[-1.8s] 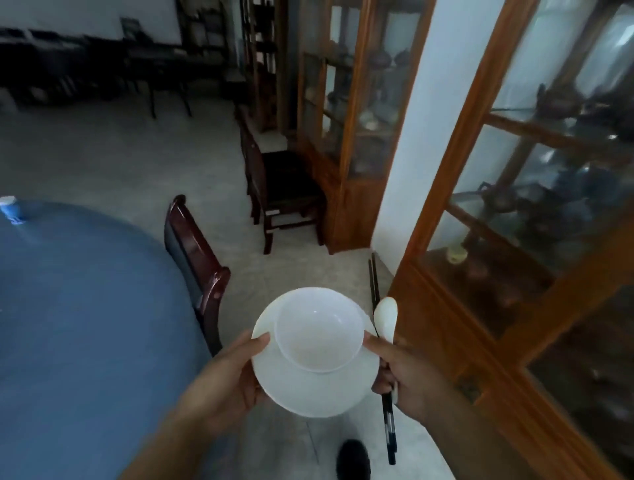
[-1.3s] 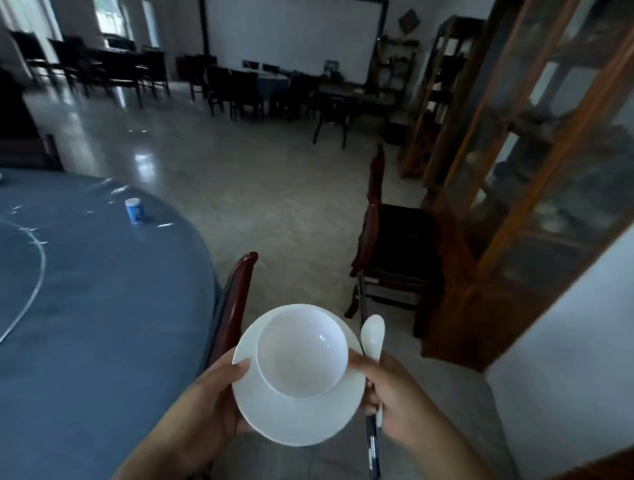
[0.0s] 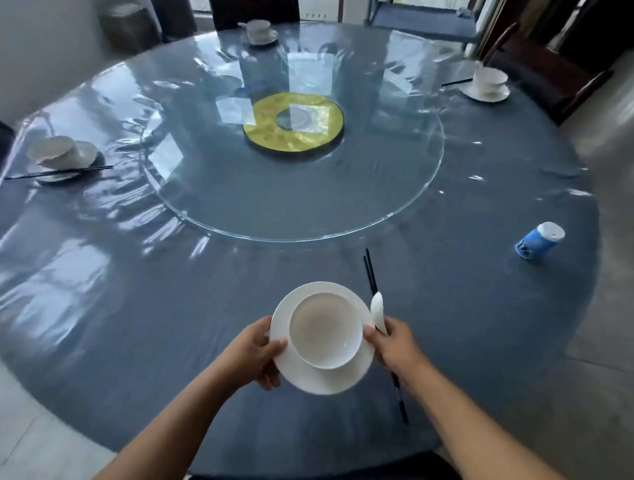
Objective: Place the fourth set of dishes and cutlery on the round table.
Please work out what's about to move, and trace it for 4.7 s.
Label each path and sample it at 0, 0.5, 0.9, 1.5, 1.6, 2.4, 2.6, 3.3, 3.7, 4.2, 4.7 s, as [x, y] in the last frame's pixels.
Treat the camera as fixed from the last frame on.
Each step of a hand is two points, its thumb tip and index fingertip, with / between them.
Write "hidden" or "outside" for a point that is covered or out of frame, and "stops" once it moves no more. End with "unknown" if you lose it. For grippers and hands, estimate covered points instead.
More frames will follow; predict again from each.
white plate: [323, 341] [306, 337] stops
white bowl: [325, 330] [308, 332] [306, 328] stops
pair of black chopsticks: [385, 336] [365, 332] [381, 341] [365, 330] [363, 337] [338, 355] stops
white soup spoon: [379, 319] [356, 323] [384, 325] [380, 313] [382, 308] [345, 306] [347, 304] [353, 300] [323, 324] [314, 329] [315, 326]
left hand: [281, 340]/[289, 330] [275, 336]/[273, 305] [260, 322]/[253, 310] [366, 380]/[365, 387] [362, 389]/[359, 396] [343, 397]/[333, 406] [347, 394]/[336, 401] [289, 375]/[281, 390] [286, 333]/[286, 305] [285, 327]/[289, 307] [287, 325]/[291, 311]
right hand: [362, 327]/[362, 331] [346, 330]/[356, 345] [373, 336]/[364, 338] [360, 312]/[349, 319] [366, 307]/[356, 313] [336, 323]/[343, 334] [337, 322]/[342, 332] [356, 307]/[357, 318] [336, 323]/[334, 307] [321, 324]/[332, 311] [324, 316]/[337, 305]

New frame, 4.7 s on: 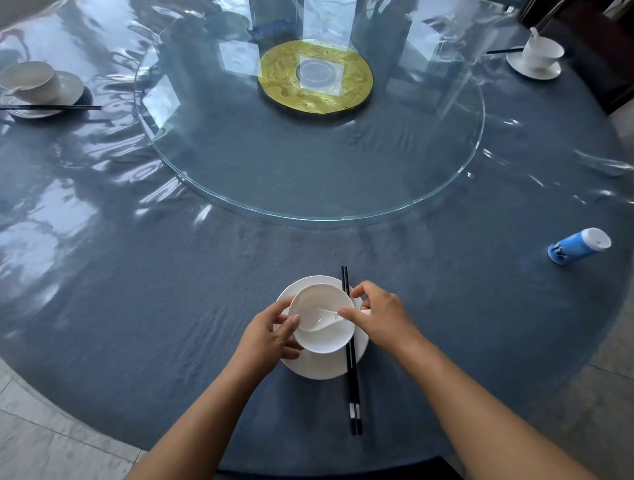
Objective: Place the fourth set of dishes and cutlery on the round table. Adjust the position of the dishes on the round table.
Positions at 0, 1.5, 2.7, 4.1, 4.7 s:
pair of black chopsticks: [351, 350] [351, 353] [348, 350] [347, 328] [347, 328]
white soup spoon: [328, 318] [337, 319] [336, 320] [345, 322] [345, 322]
left hand: [298, 315]/[304, 300] [272, 329]/[269, 330] [295, 319]/[301, 293] [186, 406]/[185, 397] outside
right hand: [339, 309]/[353, 297] [368, 331]/[370, 340] [351, 341]/[356, 350] [268, 390]/[273, 376] outside

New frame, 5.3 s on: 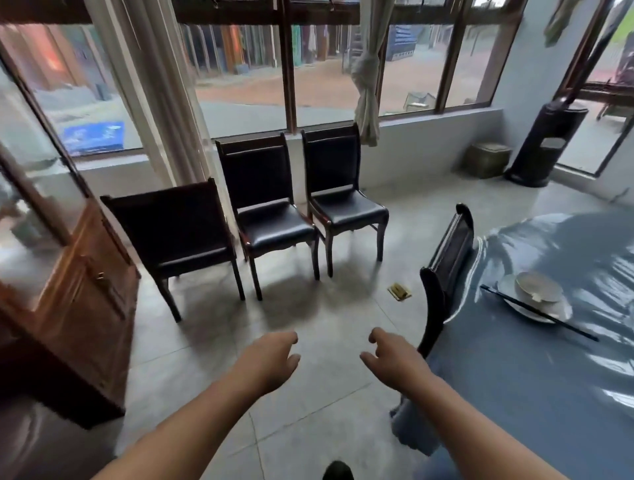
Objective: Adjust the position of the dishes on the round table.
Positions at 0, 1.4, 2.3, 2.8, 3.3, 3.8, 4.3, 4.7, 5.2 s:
pair of black chopsticks: [539, 313] [539, 313] [539, 313] [539, 313] [524, 313] [526, 311] [530, 310] [532, 310] [556, 312]
left hand: [299, 352]/[296, 338] [519, 243]/[528, 248] [531, 278]/[548, 286] [538, 276]/[546, 282] [538, 279]/[552, 286] [534, 277]/[551, 288] [526, 277]/[542, 285] [527, 277]/[543, 286] [519, 254]/[521, 256]
right hand: [361, 349]/[369, 336] [532, 270]/[542, 277] [542, 306]/[539, 300] [553, 308]/[541, 302] [527, 316]/[532, 312] [527, 315]/[535, 311] [529, 317]/[522, 316] [528, 321]/[520, 315] [551, 313]/[545, 304]

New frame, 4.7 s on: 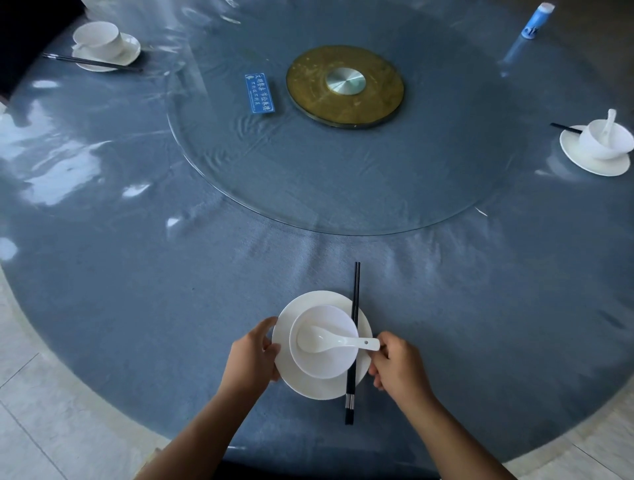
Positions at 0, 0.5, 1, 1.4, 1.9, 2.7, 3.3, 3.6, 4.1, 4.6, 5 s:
pair of black chopsticks: [354, 343] [358, 313] stops
white soup spoon: [85, 44] [85, 44] [85, 44] [85, 44] [85, 44] [85, 44] [85, 44] [85, 44] [104, 49] [103, 47] [106, 53]
left hand: [270, 345]/[279, 320] [237, 372]/[238, 364] outside outside outside outside outside [71, 8]/[90, 14] [109, 35]/[123, 29] [115, 27]/[124, 31] [110, 40]/[134, 35]
right hand: [374, 348]/[376, 361] [414, 339]/[407, 348] [95, 372]/[104, 381] outside outside outside outside/[39, 5] [64, 34]/[72, 41] [90, 53]/[107, 50] [91, 66]/[91, 61] [96, 65]/[97, 66]

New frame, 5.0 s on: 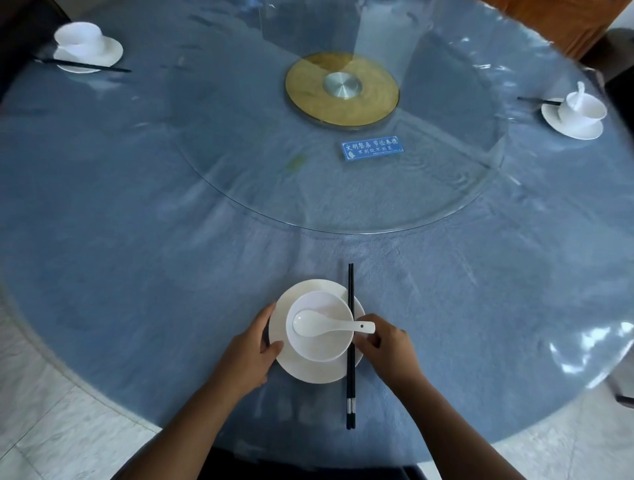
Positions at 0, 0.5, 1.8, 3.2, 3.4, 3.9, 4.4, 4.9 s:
white plate: [318, 332] [318, 332] [310, 318] stops
pair of black chopsticks: [351, 345] [350, 345] [349, 290] stops
left hand: [281, 342]/[275, 301] [273, 336]/[277, 303] outside outside outside outside outside [89, 20]/[106, 26]
right hand: [354, 336]/[357, 334] [365, 328]/[376, 341] [19, 449]/[52, 413] outside outside outside outside [72, 37]/[83, 52]

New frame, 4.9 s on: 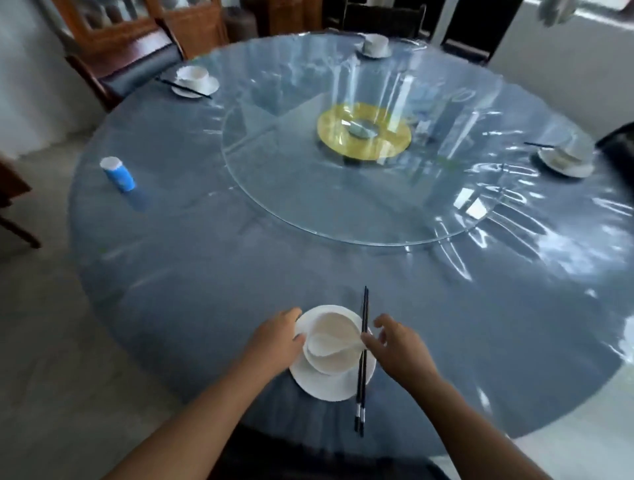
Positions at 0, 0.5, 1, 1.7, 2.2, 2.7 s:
left hand: [304, 333]/[300, 317] [304, 343]/[312, 318] [303, 340]/[307, 327] [287, 352]/[293, 332] [288, 353]/[292, 331] [291, 351]/[300, 333]
right hand: [363, 334]/[373, 327] [358, 340]/[360, 345] [365, 332]/[368, 338] [363, 356]/[366, 364] [376, 353]/[378, 358] [382, 361]/[386, 371]

